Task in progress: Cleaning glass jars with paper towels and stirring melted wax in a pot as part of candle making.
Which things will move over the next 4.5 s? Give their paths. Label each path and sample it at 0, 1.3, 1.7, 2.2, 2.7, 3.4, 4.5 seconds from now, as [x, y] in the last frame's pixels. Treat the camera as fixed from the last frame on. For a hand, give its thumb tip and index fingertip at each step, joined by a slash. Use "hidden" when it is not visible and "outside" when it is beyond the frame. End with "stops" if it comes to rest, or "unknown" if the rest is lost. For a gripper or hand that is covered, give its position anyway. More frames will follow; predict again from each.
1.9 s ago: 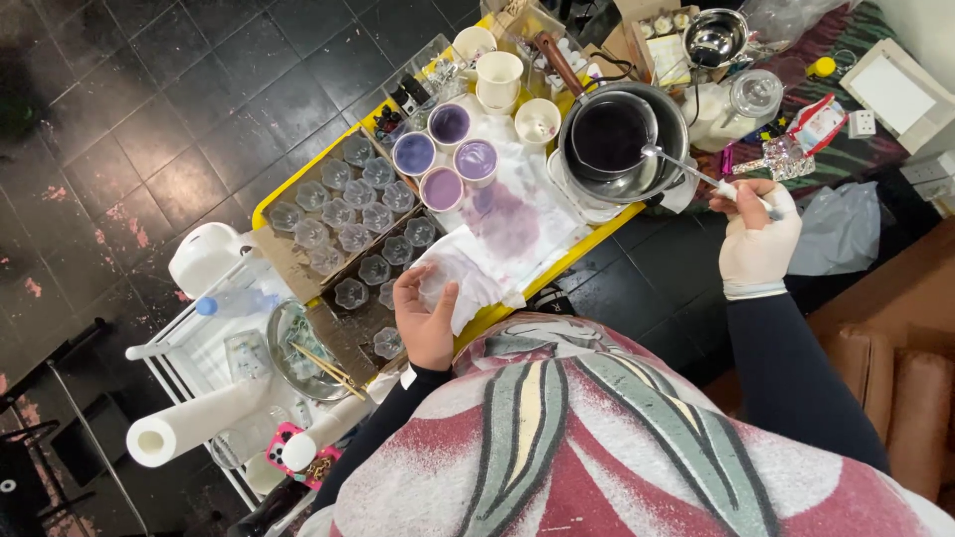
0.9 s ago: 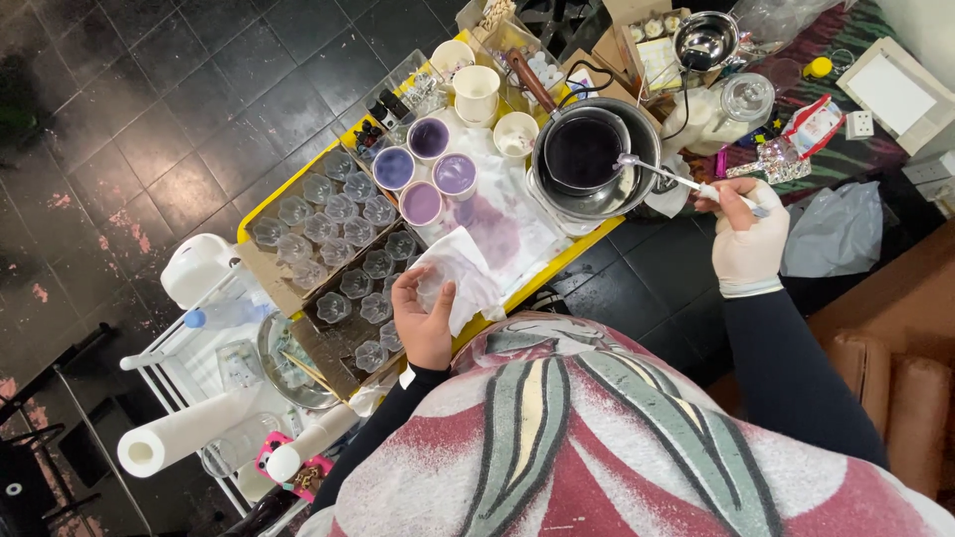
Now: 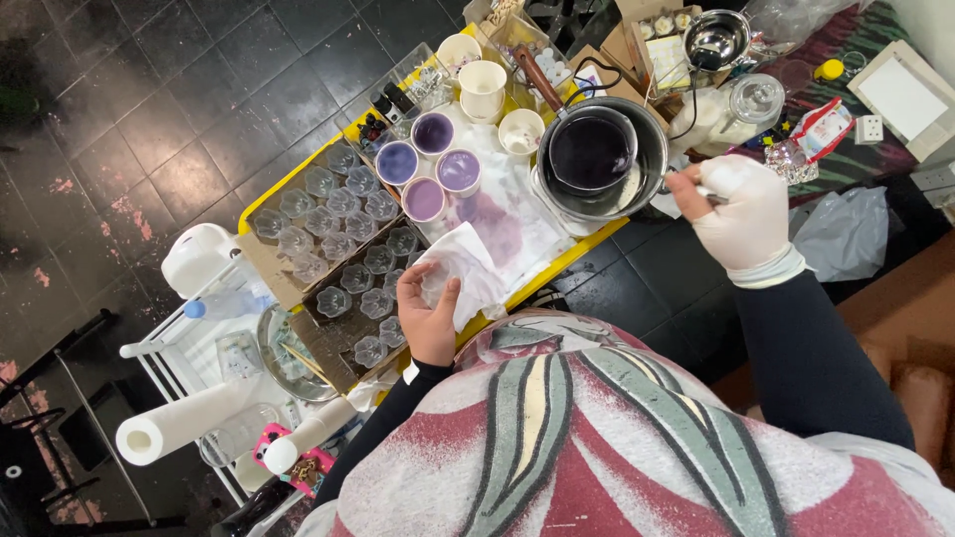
metal stirring spoon with white handle: [675, 189] [643, 182] [654, 163] [671, 166] [674, 164] [647, 176] [631, 175]
left hand: [455, 281]/[431, 265] [453, 288]/[429, 274] [450, 288]/[426, 276] [453, 286]/[430, 274] [455, 285]/[431, 272] [454, 288]/[431, 276] [447, 296]/[426, 285]
right hand: [666, 181]/[684, 181] [626, 182]/[644, 184] [659, 156]/[665, 159] [704, 155]/[702, 158] [716, 147]/[702, 158] [641, 163]/[653, 171] [636, 174]/[645, 167]

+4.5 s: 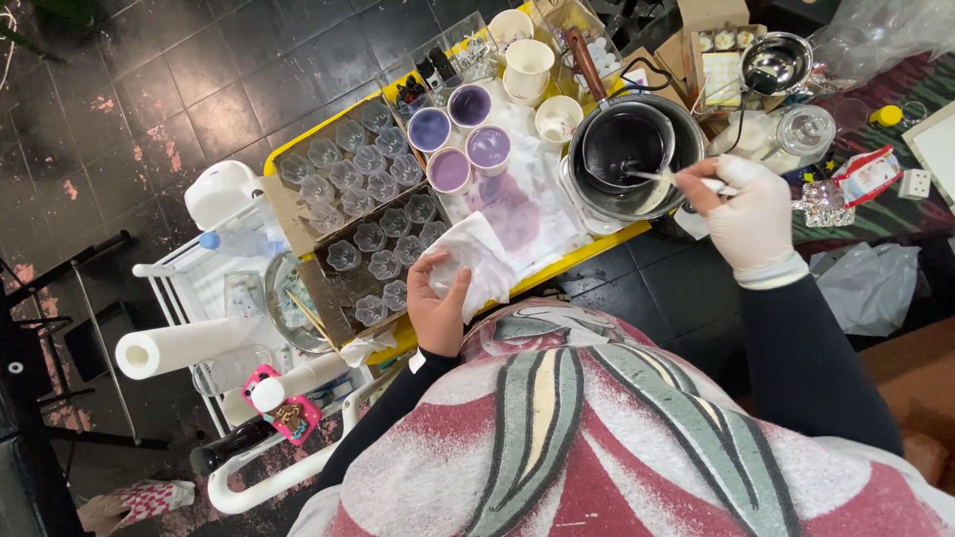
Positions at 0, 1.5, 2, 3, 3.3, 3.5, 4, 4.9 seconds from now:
metal stirring spoon with white handle: [679, 179] [646, 201] stops
white paper towel: [477, 257] [479, 251] [486, 265] [534, 264] [535, 265] [533, 265] [526, 265] [426, 316]
small faceted glass jar: [446, 274] [443, 270] [459, 306] [324, 312] [331, 309] [320, 312] stops
small faceted glass jar: [370, 310] [370, 310] [370, 310] hidden hidden hidden [371, 322] [417, 326]
left hand: [465, 273]/[445, 257] [474, 278]/[444, 251] [513, 319]/[479, 281] [373, 300]/[307, 280] [379, 298]/[308, 280] [382, 304]/[307, 289] [390, 326]/[321, 301] [449, 330]/[388, 284]
right hand: [680, 180]/[691, 174] [743, 205]/[736, 227] [508, 299]/[439, 288] [542, 254]/[535, 253] [543, 255]/[535, 252] [541, 254]/[530, 248] [534, 253]/[524, 248] [443, 332]/[399, 317]

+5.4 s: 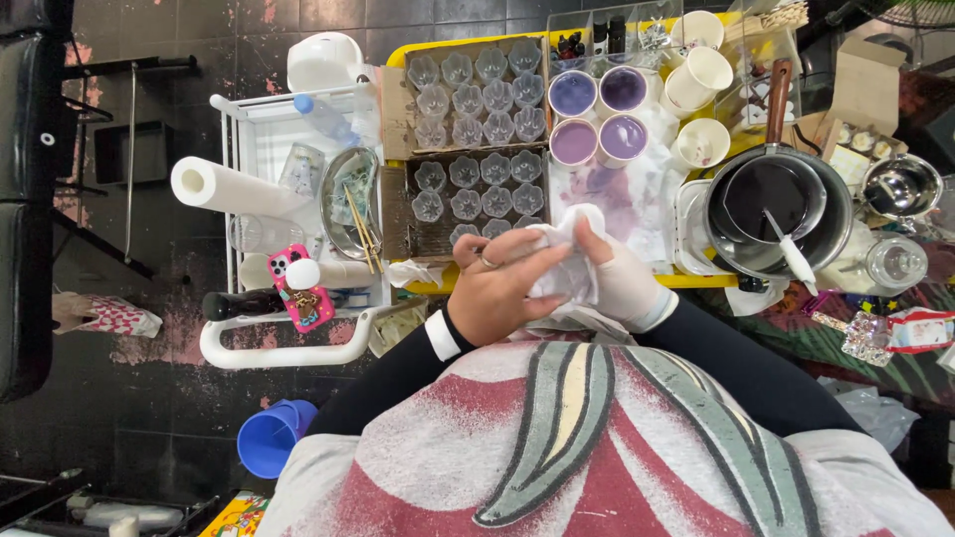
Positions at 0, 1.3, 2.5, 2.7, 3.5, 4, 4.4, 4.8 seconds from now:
white paper towel: [570, 265] [563, 253] [606, 252] [606, 253] [529, 250] [505, 242] [538, 262] [538, 256]
small faceted glass jar: [546, 277] [459, 247] [426, 236] [424, 236] [416, 234] stops
small faceted glass jar: [464, 237] [464, 237] [464, 237] [465, 237] [482, 248] [494, 267] [530, 274] [537, 282]
left hand: [558, 300]/[560, 252] [477, 258]/[452, 221] [475, 249]/[436, 204] [476, 249]/[442, 199] [510, 269]/[472, 217] [531, 292]/[485, 221] [541, 285]/[542, 255] [549, 301]/[534, 280]
right hand: [590, 218]/[539, 231] [558, 285]/[539, 260] [615, 257]/[598, 241] [614, 258]/[597, 242] [551, 259]/[519, 243] [522, 240]/[482, 241] [550, 213]/[512, 238] [544, 221]/[531, 244]

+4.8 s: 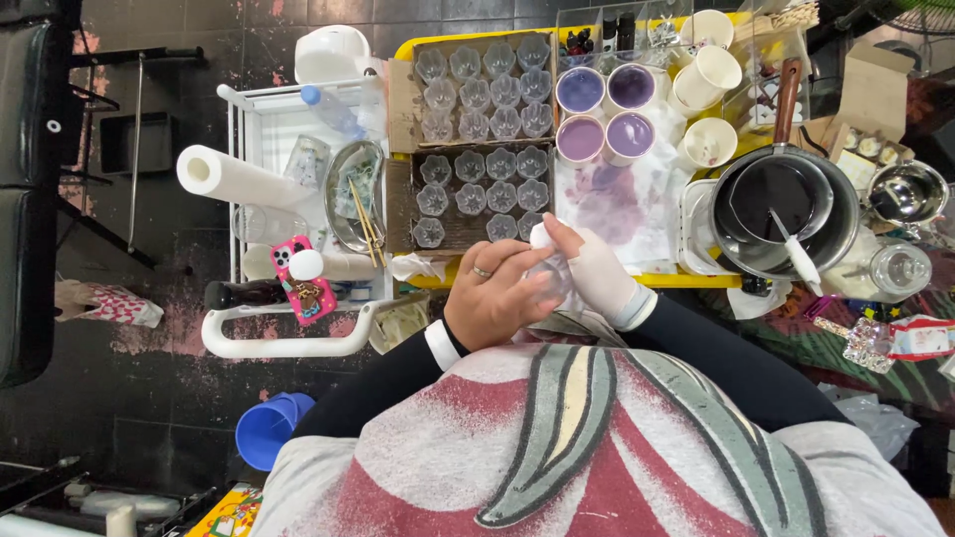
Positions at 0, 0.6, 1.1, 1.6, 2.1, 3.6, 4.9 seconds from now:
white paper towel: [546, 254] [519, 255] [600, 253] [613, 255] [615, 257] [611, 262] [569, 235]
small faceted glass jar: [546, 279] [506, 273] [448, 230] [463, 223] [458, 221] hidden [471, 232]
small faceted glass jar: [501, 228] [501, 228] [501, 228] [501, 228] [501, 228] [495, 215] [563, 254]
left hand: [558, 299]/[543, 277] [516, 254]/[507, 238] [464, 237]/[415, 203] [481, 234]/[449, 209] [464, 215]/[441, 189] [508, 236]/[479, 196] [573, 272]/[563, 225]
right hand: [553, 217]/[539, 241] [529, 288]/[506, 254] [598, 255]/[580, 242] [633, 239]/[616, 236] [634, 241]/[616, 244] [630, 248]/[618, 245] [586, 243]/[575, 217]

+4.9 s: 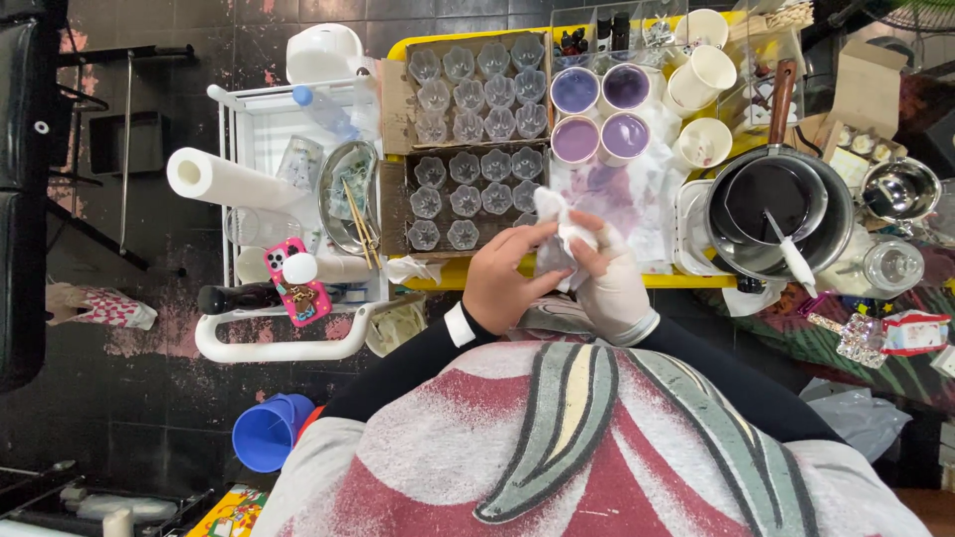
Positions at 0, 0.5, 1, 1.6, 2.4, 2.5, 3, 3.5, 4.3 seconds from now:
metal stirring spoon with white handle: [786, 245] [786, 245] [786, 245] [786, 245] [803, 237] [806, 234] [830, 227] [821, 259] [852, 236]
white paper towel: [561, 236] [553, 246] [585, 237] [586, 269] [594, 259] [595, 260] [597, 265] stops
small faceted glass jar: [551, 260] [538, 265] [566, 266] [566, 270] [568, 237] [569, 239] [571, 246] stops
left hand: [565, 274]/[554, 226] [555, 268]/[555, 240] [568, 288]/[563, 244] [576, 292]/[578, 246] [567, 251]/[568, 206] [569, 252]/[569, 208] [571, 256]/[572, 214] [578, 258]/[578, 216] [578, 261]/[581, 217]
right hand: [578, 243]/[567, 218] [554, 274]/[546, 245] [592, 210]/[574, 209] [618, 233]/[581, 231] [785, 257]/[818, 254] [795, 259]/[823, 249] [838, 253]/[858, 246] [822, 287]/[839, 295] [890, 254]/[899, 257]

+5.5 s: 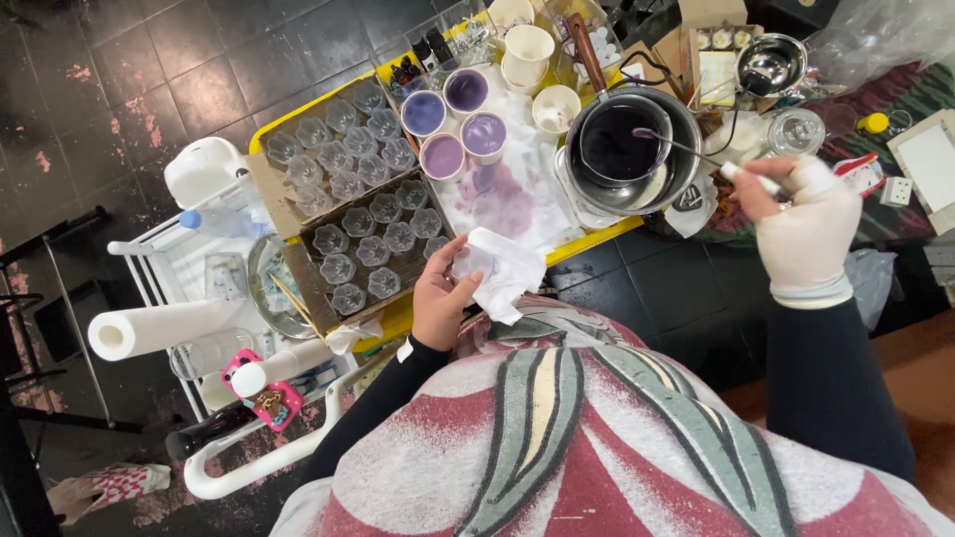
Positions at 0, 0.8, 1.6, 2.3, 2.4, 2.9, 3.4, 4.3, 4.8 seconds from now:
metal stirring spoon with white handle: [710, 160] [709, 215] [720, 173] [488, 276] [475, 275] [454, 273] [459, 278] [449, 271] [447, 272]
white paper towel: [504, 273] [506, 268] [496, 268] [351, 291] [355, 295] [371, 298] stops
small faceted glass jar: [470, 265] [473, 262] [463, 262] [322, 300] [324, 303] [339, 307] stops
left hand: [477, 276]/[465, 237] [478, 272]/[467, 232] [469, 273]/[456, 234] [321, 305]/[292, 283] [325, 309]/[296, 288] [342, 312]/[315, 289] stops
right hand: [743, 180]/[750, 175] [731, 244]/[747, 245] [779, 186]/[777, 184] [493, 279]/[488, 272] [485, 285]/[481, 277] [465, 287]/[455, 280] [477, 293]/[468, 284] [464, 284]/[451, 279] [463, 285]/[448, 279]

